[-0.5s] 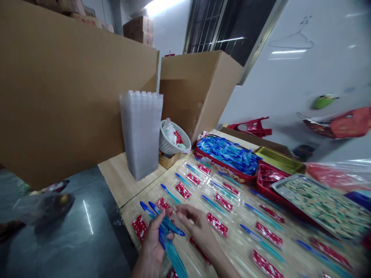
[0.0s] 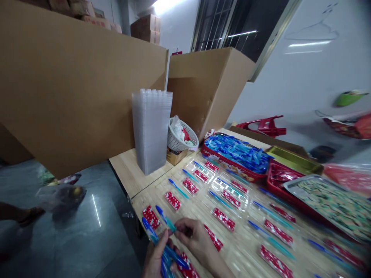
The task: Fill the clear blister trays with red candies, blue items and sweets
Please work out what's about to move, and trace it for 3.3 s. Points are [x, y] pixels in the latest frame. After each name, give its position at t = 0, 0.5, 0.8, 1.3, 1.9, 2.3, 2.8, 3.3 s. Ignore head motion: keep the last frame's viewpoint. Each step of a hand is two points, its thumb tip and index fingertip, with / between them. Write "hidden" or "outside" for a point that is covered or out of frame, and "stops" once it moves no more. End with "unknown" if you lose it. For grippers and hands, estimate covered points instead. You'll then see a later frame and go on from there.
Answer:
bunch of blue pens: [163, 253] [164, 270] outside outside outside outside outside outside
blue and teal pen: [166, 220] [160, 203] stops
blue and teal pen: hidden hidden hidden outside outside [211, 257] [191, 243] [191, 243]
blue and teal pen: hidden hidden hidden hidden hidden hidden [205, 271] [218, 219]
left hand: [169, 231]/[171, 233] [168, 242]/[169, 239] [190, 272]/[192, 263] outside [191, 277]/[195, 270] [181, 255]/[177, 275] outside [202, 240]/[203, 260]
right hand: [177, 234]/[173, 234] [173, 240]/[172, 241] [200, 275]/[197, 270] outside/[202, 262] outside outside/[231, 270] outside/[206, 268] [221, 225]/[214, 217]

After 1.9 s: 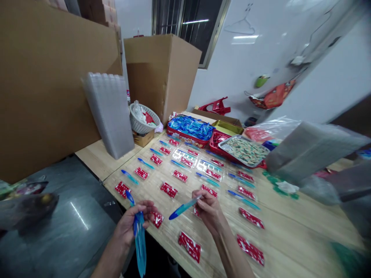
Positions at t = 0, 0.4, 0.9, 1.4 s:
bunch of blue pens: [139, 232] [136, 232] [159, 225] [155, 218]
blue and teal pen: [184, 208] [167, 198] [152, 193] [152, 193]
blue and teal pen: hidden hidden [158, 203] [173, 175]
left hand: [148, 208]/[151, 204] [142, 200]/[139, 211] [175, 219]/[170, 216] [158, 187]/[159, 199]
right hand: [197, 201]/[196, 196] [178, 202]/[178, 199] [159, 209]/[160, 202] [175, 177]/[171, 174]

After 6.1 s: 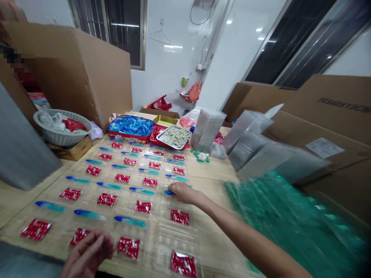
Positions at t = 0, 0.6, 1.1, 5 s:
bunch of blue pens: hidden [183, 203] [188, 219] hidden
metal tray of green-and-beige pieces: [174, 137] [174, 137] [174, 137] [149, 180]
blue and teal pen: [173, 194] [168, 178] stops
right hand: [174, 196]/[171, 196] [169, 200]/[173, 203] [176, 209]/[180, 213] [168, 205]/[170, 197]

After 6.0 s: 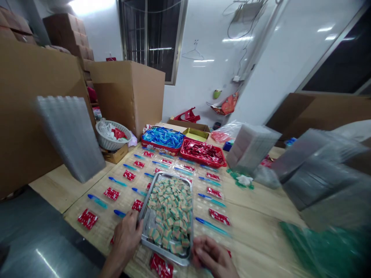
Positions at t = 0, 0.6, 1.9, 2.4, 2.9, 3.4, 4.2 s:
left hand: [140, 219]/[141, 219] [161, 208]/[167, 207] [163, 212]/[164, 208] [164, 211]/[162, 211] [162, 219]/[161, 216] [160, 228]/[161, 221] [157, 221]/[156, 216]
right hand: [195, 248]/[193, 245] [176, 206]/[171, 209] [169, 211]/[168, 210] [167, 213]/[166, 210] [167, 214]/[165, 210] [170, 211]/[167, 213] [170, 219]/[166, 217]

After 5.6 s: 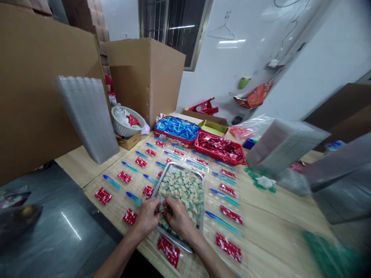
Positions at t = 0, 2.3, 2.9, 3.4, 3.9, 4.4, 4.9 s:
right hand: [170, 214]/[164, 210] [218, 163]/[218, 162] [218, 166]/[221, 167] [220, 167]/[218, 168] [173, 196]/[167, 196] [169, 192]/[168, 196] [173, 193]/[173, 193]

